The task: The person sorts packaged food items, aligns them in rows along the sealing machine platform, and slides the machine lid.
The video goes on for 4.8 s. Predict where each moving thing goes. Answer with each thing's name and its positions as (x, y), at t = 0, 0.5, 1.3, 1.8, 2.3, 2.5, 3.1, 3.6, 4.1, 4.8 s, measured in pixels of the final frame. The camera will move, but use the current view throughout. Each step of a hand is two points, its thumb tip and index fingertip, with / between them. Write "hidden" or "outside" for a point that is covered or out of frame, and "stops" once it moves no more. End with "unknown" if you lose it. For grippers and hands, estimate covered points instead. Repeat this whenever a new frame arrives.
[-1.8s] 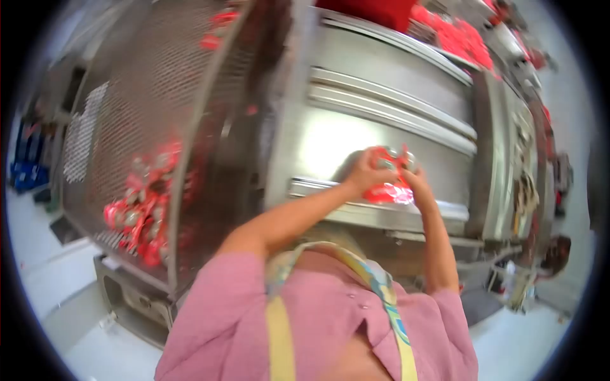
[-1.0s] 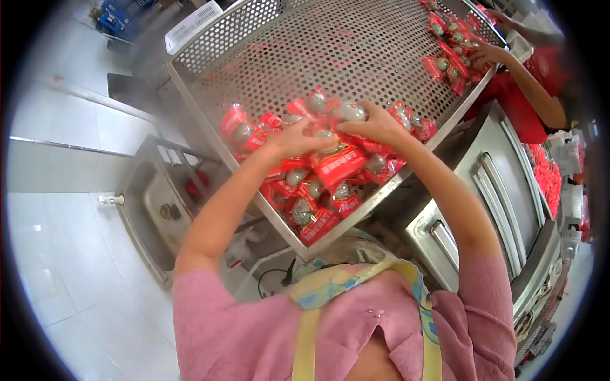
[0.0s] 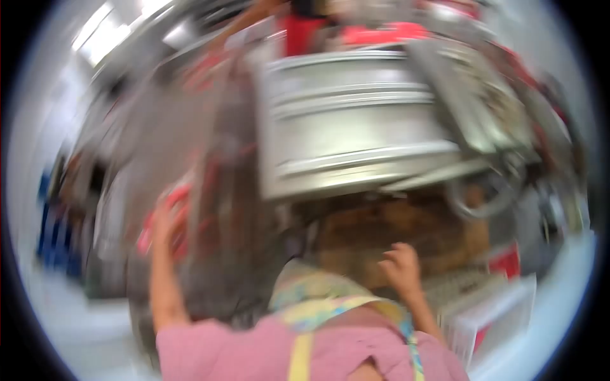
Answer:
red and clear egg packet: hidden hidden hidden hidden hidden hidden hidden hidden (551, 278) (361, 113)
left hand: (184, 202)/(169, 188) (298, 123)/(280, 104) (467, 286)/(474, 285) (495, 325)/(503, 321) (490, 316)/(499, 313) (495, 316)/(502, 312) (490, 317)/(496, 317) (510, 322)/(509, 321) (541, 284)/(548, 281) (357, 120)/(360, 119)
right hand: (385, 264)/(389, 257) (409, 308)/(411, 305) (456, 337)/(457, 336) (482, 365)/(484, 365) (489, 357)/(490, 357) (482, 349)/(487, 351) (487, 336)/(496, 335) (491, 337)/(494, 335) (532, 326)/(534, 321) (411, 118)/(410, 117)

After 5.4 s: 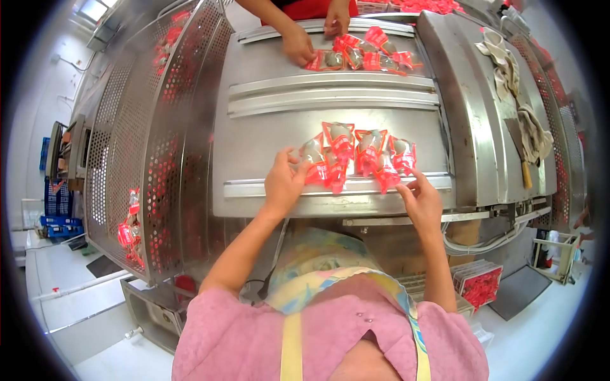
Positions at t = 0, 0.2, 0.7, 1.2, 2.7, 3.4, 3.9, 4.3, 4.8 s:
red and clear egg packet: (314, 158) (318, 160) (290, 167) (270, 169) (255, 160) (258, 166) (255, 169) (253, 169) (250, 162)
red and clear egg packet: (335, 171) (335, 171) (335, 171) (335, 171) (335, 171) (335, 171) (335, 171) (335, 171) (318, 158)
left hand: (313, 171)/(293, 150) (309, 167)/(298, 163) (274, 167)/(274, 171) (259, 171)/(260, 175) (238, 175)/(235, 170) (238, 176)/(238, 166) (232, 179)/(227, 164) (238, 191)/(244, 189) (256, 179)/(258, 174)
right hand: (397, 187)/(408, 170) (359, 195)/(362, 184) (295, 165)/(299, 168) (264, 168)/(268, 179) (256, 173)/(267, 174) (260, 177)/(270, 176) (262, 173)/(270, 176) (274, 164)/(279, 160) (319, 173)/(319, 168)

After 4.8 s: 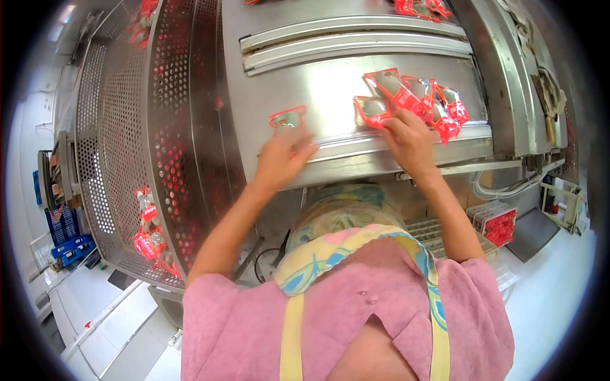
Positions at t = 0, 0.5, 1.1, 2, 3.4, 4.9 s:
red and clear egg packet: (374, 111) (356, 123) (335, 107) (338, 124) stops
red and clear egg packet: (392, 89) (392, 89) (392, 89) (392, 89) (385, 105) (379, 117)
red and clear egg packet: (417, 95) (417, 95) (417, 95) (417, 95) (417, 95) (427, 73)
left hand: (311, 145)/(311, 138) (355, 123)/(356, 124) (324, 129)/(319, 105) (335, 150)/(343, 136) (372, 117)/(363, 101) (421, 81)/(405, 79)
right hand: (387, 129)/(388, 124) (372, 125)/(374, 141) (354, 117)/(362, 119) (371, 143)/(375, 138) (406, 115)/(410, 117) (440, 114)/(442, 93)

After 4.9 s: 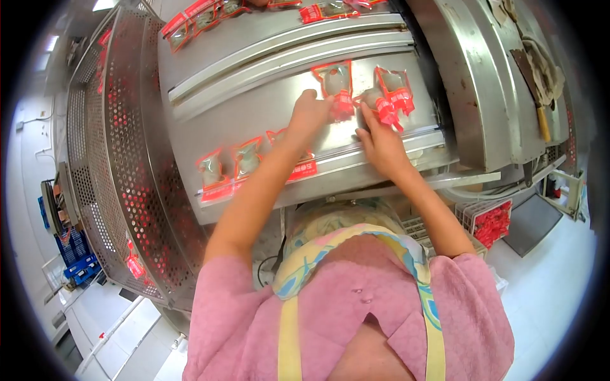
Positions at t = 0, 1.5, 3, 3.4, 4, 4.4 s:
red and clear egg packet: (336, 88) (338, 134) (222, 190) (223, 191) (304, 148) (333, 120)
left hand: (334, 97)/(322, 96) (346, 158)/(343, 147) (220, 201)/(224, 204) (222, 205)/(227, 197) (298, 179)/(301, 161) (324, 141)/(312, 126)
right hand: (360, 133)/(363, 106) (351, 149)/(347, 149) (220, 189)/(223, 194) (223, 191)/(227, 195) (323, 156)/(324, 158) (348, 134)/(362, 133)

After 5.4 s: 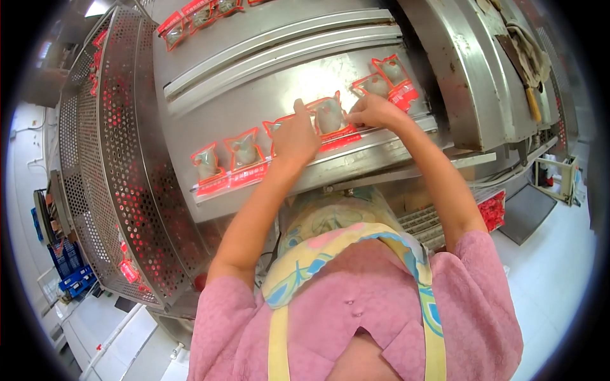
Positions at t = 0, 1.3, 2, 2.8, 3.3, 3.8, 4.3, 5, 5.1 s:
red and clear egg packet: (376, 90) (376, 90) (376, 98) (377, 109) (380, 115) (387, 100) (384, 98) (400, 94) (403, 95)
red and clear egg packet: (396, 77) (398, 76) (398, 74) (401, 81) (401, 79) (396, 72) (392, 90) (413, 90) (414, 90)
left hand: (310, 134)/(295, 104) (375, 118)/(367, 113) (377, 115)/(369, 111) (363, 116)/(357, 103) (373, 124)/(369, 112) (390, 134)/(395, 127) (393, 133)/(400, 130) (416, 129)/(419, 126) (419, 129)/(421, 127)
right hand: (347, 120)/(358, 124) (417, 92)/(416, 92) (393, 104)/(398, 109) (404, 117)/(411, 118) (404, 119)/(397, 94) (400, 84)/(410, 66) (383, 88)/(390, 102) (414, 99)/(414, 99) (419, 104)/(415, 99)

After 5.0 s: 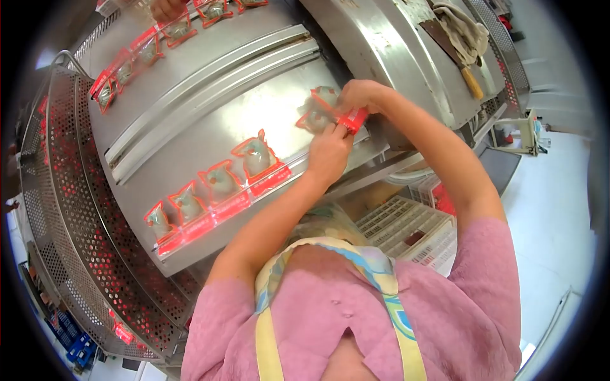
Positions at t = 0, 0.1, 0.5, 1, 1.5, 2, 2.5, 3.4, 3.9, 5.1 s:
red and clear egg packet: (317, 120) (320, 120) (326, 120) (344, 134) (344, 134) (344, 134) (344, 134) (344, 134) (344, 134) (340, 131)
red and clear egg packet: (335, 106) (337, 105) (342, 103) (322, 98) (309, 116) (306, 116) (296, 126) (300, 136) stops
left hand: (345, 145)/(348, 142) (349, 145)/(350, 141) (354, 146)/(357, 141) (320, 134)/(313, 132) (305, 126)/(309, 126) (309, 126)/(308, 124) (280, 139)/(275, 126) (284, 145)/(277, 133) (284, 145)/(279, 134) (315, 169)/(323, 163)
right hand: (338, 115)/(339, 113) (346, 117)/(342, 112) (356, 114)/(350, 109) (327, 106)/(331, 103) (322, 108)/(320, 117) (324, 118)/(323, 120) (315, 121)/(316, 119) (324, 135)/(325, 131) (323, 158)/(323, 155) (352, 155)/(349, 141)

